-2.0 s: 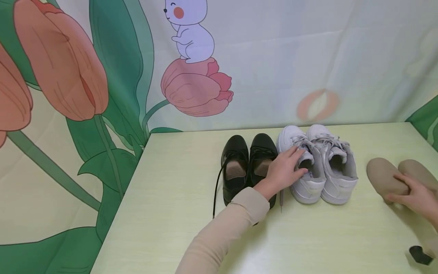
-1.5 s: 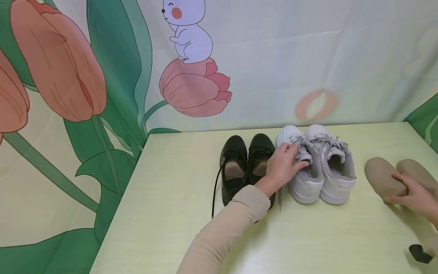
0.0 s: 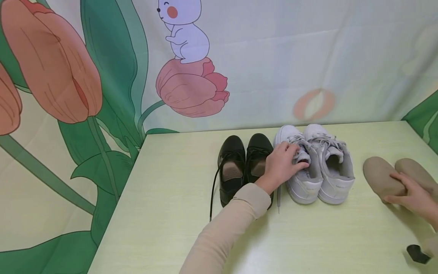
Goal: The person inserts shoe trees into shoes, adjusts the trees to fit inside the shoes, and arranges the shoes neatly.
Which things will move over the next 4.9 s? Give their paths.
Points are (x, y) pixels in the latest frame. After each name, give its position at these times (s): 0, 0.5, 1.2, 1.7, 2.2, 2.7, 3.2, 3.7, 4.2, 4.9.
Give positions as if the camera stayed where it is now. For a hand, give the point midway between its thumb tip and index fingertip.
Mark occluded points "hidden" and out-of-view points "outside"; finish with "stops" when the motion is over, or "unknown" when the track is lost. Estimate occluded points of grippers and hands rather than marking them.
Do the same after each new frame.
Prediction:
left hand: (289, 156) (290, 155) (289, 154) (290, 150) (290, 147) (290, 144) (290, 148) stops

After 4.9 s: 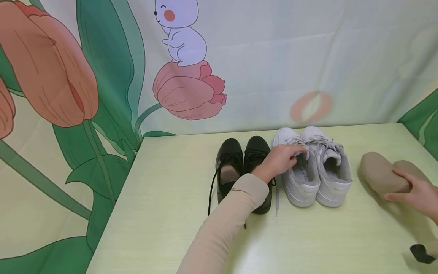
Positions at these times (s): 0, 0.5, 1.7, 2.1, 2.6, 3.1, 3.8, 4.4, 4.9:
beige foam shoe tree: (384, 175) (385, 172) (376, 169) (373, 168) (369, 169) (363, 170) (348, 173) (340, 175) (336, 176)
right hand: (364, 174) (365, 172) (356, 170) (353, 170) (350, 171) (348, 172) (337, 173) (329, 175) (325, 176)

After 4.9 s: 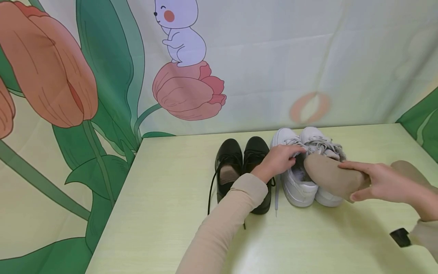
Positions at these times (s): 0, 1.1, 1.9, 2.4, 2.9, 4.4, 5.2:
beige foam shoe tree: (335, 176) (325, 175) (323, 174) (321, 174) (315, 173) (311, 169) (310, 168)
right hand: (324, 176) (315, 174) (313, 167) (309, 168) (303, 167) (301, 162) (297, 160)

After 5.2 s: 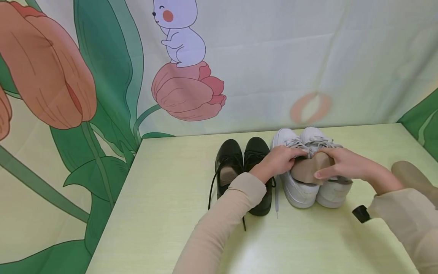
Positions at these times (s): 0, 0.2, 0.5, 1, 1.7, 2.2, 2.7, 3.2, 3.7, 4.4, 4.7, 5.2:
beige foam shoe tree: (311, 169) (311, 169) (312, 170) (311, 171) (310, 170) (310, 170) (309, 170) (307, 168) (306, 165) (306, 164) (306, 164) (305, 161)
right hand: (297, 161) (297, 161) (297, 162) (298, 163) (297, 164) (297, 164) (297, 163) (296, 162) (294, 159) (292, 157) (291, 155) (290, 152)

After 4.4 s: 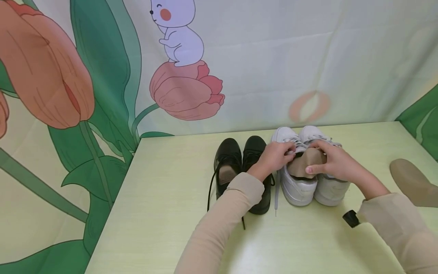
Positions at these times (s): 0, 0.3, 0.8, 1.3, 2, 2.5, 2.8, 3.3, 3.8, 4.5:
beige foam shoe tree: (305, 164) (304, 163) (304, 160) (303, 162) (302, 162) (301, 162) (301, 163) (300, 163) (299, 163) (296, 163)

